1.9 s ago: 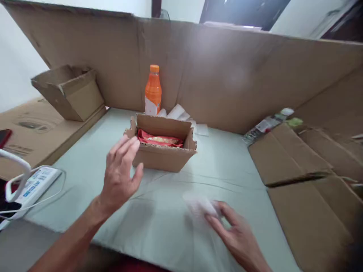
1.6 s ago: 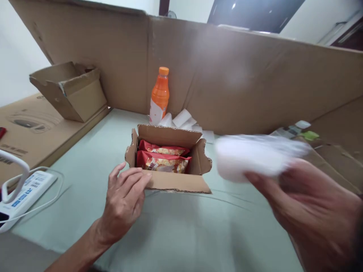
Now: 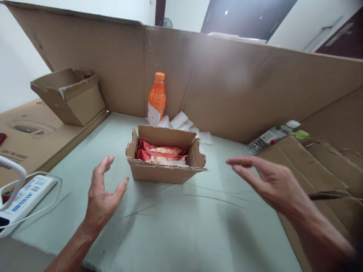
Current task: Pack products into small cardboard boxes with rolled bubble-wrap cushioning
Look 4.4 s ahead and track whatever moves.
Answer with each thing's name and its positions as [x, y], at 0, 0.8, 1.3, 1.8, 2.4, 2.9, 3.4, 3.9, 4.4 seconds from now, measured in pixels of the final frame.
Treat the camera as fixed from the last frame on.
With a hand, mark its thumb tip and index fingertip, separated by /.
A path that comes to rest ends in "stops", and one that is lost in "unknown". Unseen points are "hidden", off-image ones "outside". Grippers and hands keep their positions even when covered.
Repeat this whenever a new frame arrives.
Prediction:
cardboard box with red snack packets: [164, 157] [111, 160] [116, 146] [12, 121] [20, 123] [52, 128] stops
bubble wrap piece: hidden [193, 145] [193, 145] [193, 145] [193, 145] [193, 145] [193, 145] [193, 145] [184, 181]
left hand: [127, 178]/[109, 155] [99, 194]/[81, 179] unknown
right hand: [228, 168]/[221, 164] [143, 175]/[144, 159] [140, 155]/[143, 144] [134, 161]/[133, 151] [135, 162]/[133, 152] [127, 183]/[124, 176] unknown

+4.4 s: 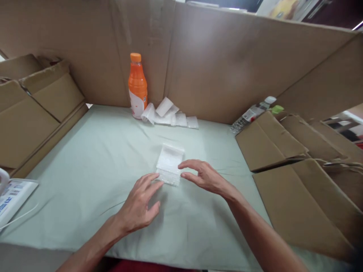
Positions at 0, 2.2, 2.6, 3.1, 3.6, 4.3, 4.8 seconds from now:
bubble wrap piece: [170, 164] [161, 170] [166, 160] [194, 173] [195, 178] [197, 209] [198, 201]
cardboard box with red and orange snack packets: [301, 208] [122, 140] [122, 138] [140, 140] [145, 136] stops
left hand: [156, 199]/[165, 183] [113, 163]/[107, 149] [109, 158]/[106, 146] [124, 158]/[120, 148] [123, 173]/[115, 157] [176, 222]/[181, 204] [183, 221]/[186, 196]
right hand: [179, 175]/[175, 169] [169, 150]/[159, 141] [160, 165]/[158, 159] [170, 163]/[171, 148] [206, 214]/[196, 195] [220, 228]/[212, 219] [199, 234]/[190, 226]

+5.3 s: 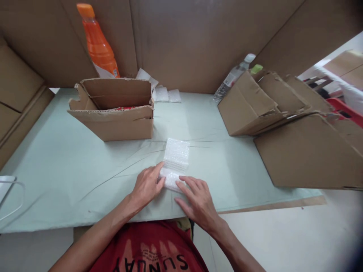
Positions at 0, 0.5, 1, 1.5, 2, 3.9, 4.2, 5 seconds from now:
bubble wrap piece: [174, 166] [173, 166] [166, 179] [178, 167] [135, 88] hidden hidden hidden
cardboard box with red and orange snack packets: [115, 110] [115, 110] [115, 110] [120, 111] [114, 129] [41, 83] [39, 80] [39, 86]
left hand: [162, 177]/[164, 163] [163, 172]/[163, 159] [161, 180]/[151, 161] [109, 132]/[107, 109] [91, 152]/[102, 148] [68, 113]/[48, 106] [71, 118]/[52, 109] [137, 172]/[139, 158]
right hand: [180, 192]/[176, 184] [176, 188]/[173, 178] [176, 181]/[178, 166] [182, 164]/[184, 166] [132, 100]/[143, 104] [76, 114]/[74, 97] [74, 113]/[74, 99] [206, 118]/[206, 107]

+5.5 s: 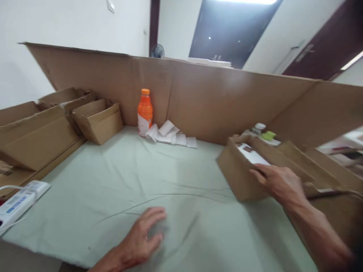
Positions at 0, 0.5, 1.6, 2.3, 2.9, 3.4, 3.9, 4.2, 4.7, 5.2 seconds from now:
cardboard box with white product carton: [252, 168] [163, 192] [158, 151] [155, 153] [150, 153] stops
bubble wrap piece: [166, 128] [166, 128] [168, 128] [197, 176] [198, 176] [198, 182] [176, 202] [178, 204] [175, 213] [177, 208]
left hand: [159, 235]/[167, 216] [135, 209]/[126, 186] [137, 173]/[133, 165] [134, 171]/[131, 164] [129, 167]/[128, 163] [125, 169]/[118, 157] [159, 238]/[167, 226] [165, 216]/[177, 204] [155, 257]/[174, 255] [164, 224]/[174, 207]
right hand: [249, 167]/[252, 172] [225, 195]/[216, 190] [170, 127]/[173, 123] [194, 176]/[192, 173] [196, 177]/[191, 174] [209, 196]/[204, 194] [183, 209]/[180, 208] [181, 188]/[177, 181] [180, 188]/[176, 180] [186, 234]/[184, 212]

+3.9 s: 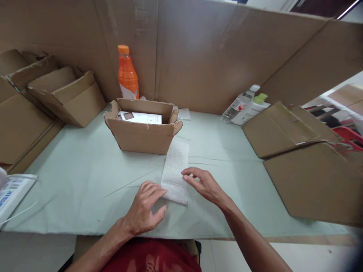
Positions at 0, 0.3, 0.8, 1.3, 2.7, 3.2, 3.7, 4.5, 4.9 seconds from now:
bubble wrap piece: [175, 171] [178, 172] [175, 180] [177, 176] [173, 179] [168, 185] [161, 197] [195, 125] [179, 115]
left hand: [164, 202]/[170, 192] [166, 184]/[177, 172] [163, 216]/[179, 212] [167, 190]/[175, 175] [161, 189]/[165, 180] [158, 193]/[161, 183] [154, 200]/[146, 177] [140, 163]/[134, 143] [134, 157]/[136, 151]
right hand: [183, 176]/[180, 175] [179, 158]/[175, 152] [178, 158]/[174, 152] [187, 194]/[184, 177] [181, 207]/[178, 194] [179, 208]/[175, 195] [170, 204]/[166, 196] [183, 123]/[189, 116] [174, 111]/[177, 108]

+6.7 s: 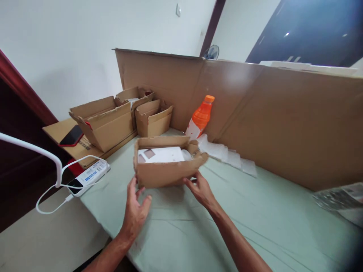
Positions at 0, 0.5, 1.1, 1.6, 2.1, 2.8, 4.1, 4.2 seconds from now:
cardboard box with white product carton: [167, 162] [123, 139] [131, 144] stops
left hand: [149, 192]/[137, 175] [130, 170]/[114, 159] [131, 176]/[123, 163] [134, 180]/[131, 171] unknown

